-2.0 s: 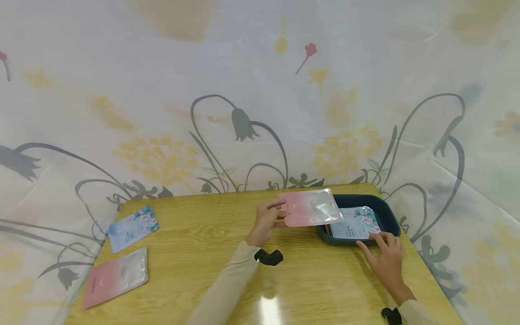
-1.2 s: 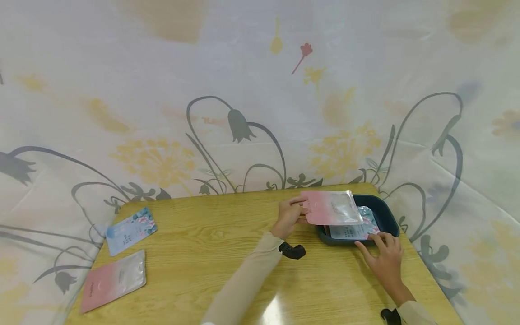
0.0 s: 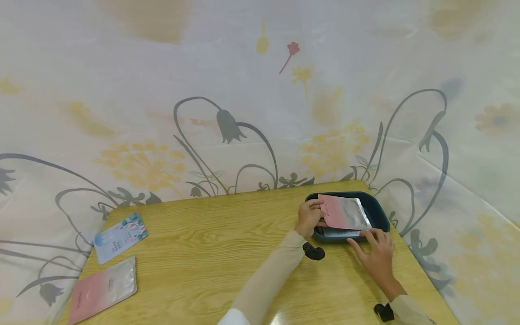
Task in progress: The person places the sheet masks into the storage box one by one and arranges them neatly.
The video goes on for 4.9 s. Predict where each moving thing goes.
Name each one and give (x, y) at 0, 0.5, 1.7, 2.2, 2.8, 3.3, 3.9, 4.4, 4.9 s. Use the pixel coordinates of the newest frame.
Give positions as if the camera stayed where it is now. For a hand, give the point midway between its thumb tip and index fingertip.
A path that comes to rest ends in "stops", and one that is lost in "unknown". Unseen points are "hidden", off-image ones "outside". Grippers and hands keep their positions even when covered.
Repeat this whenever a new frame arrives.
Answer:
left hand: (327, 206) (328, 211) (322, 210) (282, 215) (237, 212) (195, 215) (154, 220) (126, 226) unknown

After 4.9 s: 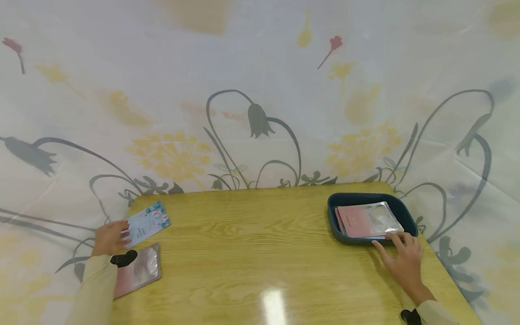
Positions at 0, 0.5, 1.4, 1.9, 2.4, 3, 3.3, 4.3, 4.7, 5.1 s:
blue floral sheet mask packet: (146, 225) (144, 226) (149, 224) (153, 226) (167, 223) (178, 216) (185, 213) (214, 210) (226, 209) (243, 205)

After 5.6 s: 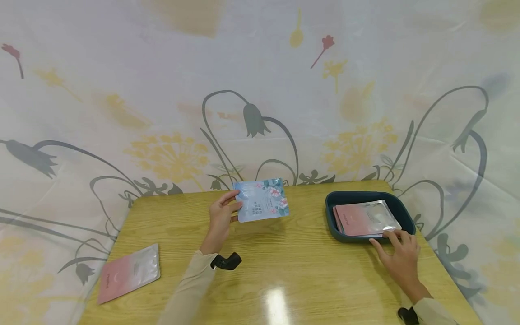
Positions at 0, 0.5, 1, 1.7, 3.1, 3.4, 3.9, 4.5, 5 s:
blue floral sheet mask packet: (261, 200) (289, 201) (315, 199) (345, 205) (365, 214) (366, 215) (367, 217) (369, 217) (365, 218)
left hand: (244, 196) (272, 195) (297, 192) (328, 195) (348, 208) (348, 210) (347, 211) (350, 213) (337, 214)

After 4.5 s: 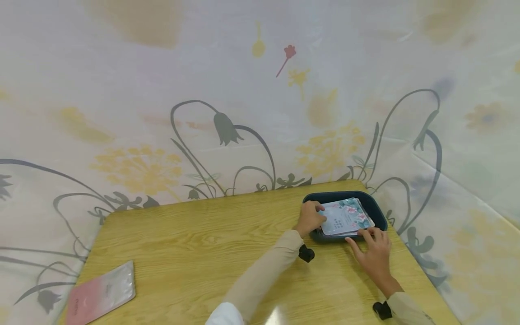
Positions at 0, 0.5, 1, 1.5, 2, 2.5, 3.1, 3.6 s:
left hand: (325, 213) (313, 216) (289, 222) (263, 228) (239, 234) (211, 239) (184, 241) (157, 243)

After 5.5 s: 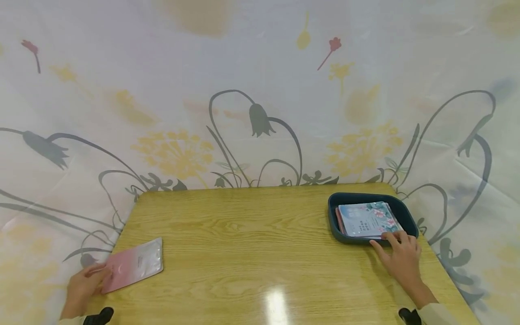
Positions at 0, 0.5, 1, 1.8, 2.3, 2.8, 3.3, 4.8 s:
pink and silver sheet mask packet: (133, 265) (138, 264) (148, 258) (166, 249) (183, 242) (200, 237) (209, 232) (247, 220)

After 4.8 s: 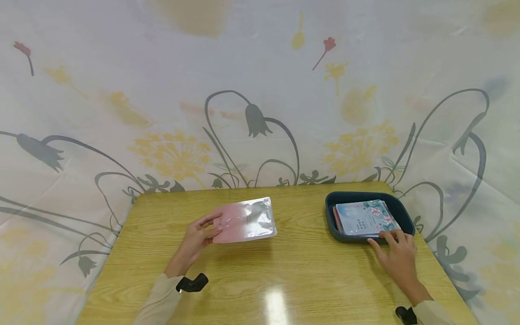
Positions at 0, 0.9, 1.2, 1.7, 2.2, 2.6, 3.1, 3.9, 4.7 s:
pink and silver sheet mask packet: (244, 220) (265, 218) (271, 217) (282, 216) (297, 216) (314, 212) (338, 210) (363, 212) (367, 217)
left hand: (225, 220) (244, 216) (250, 215) (262, 213) (276, 212) (293, 208) (318, 205) (347, 207) (347, 211)

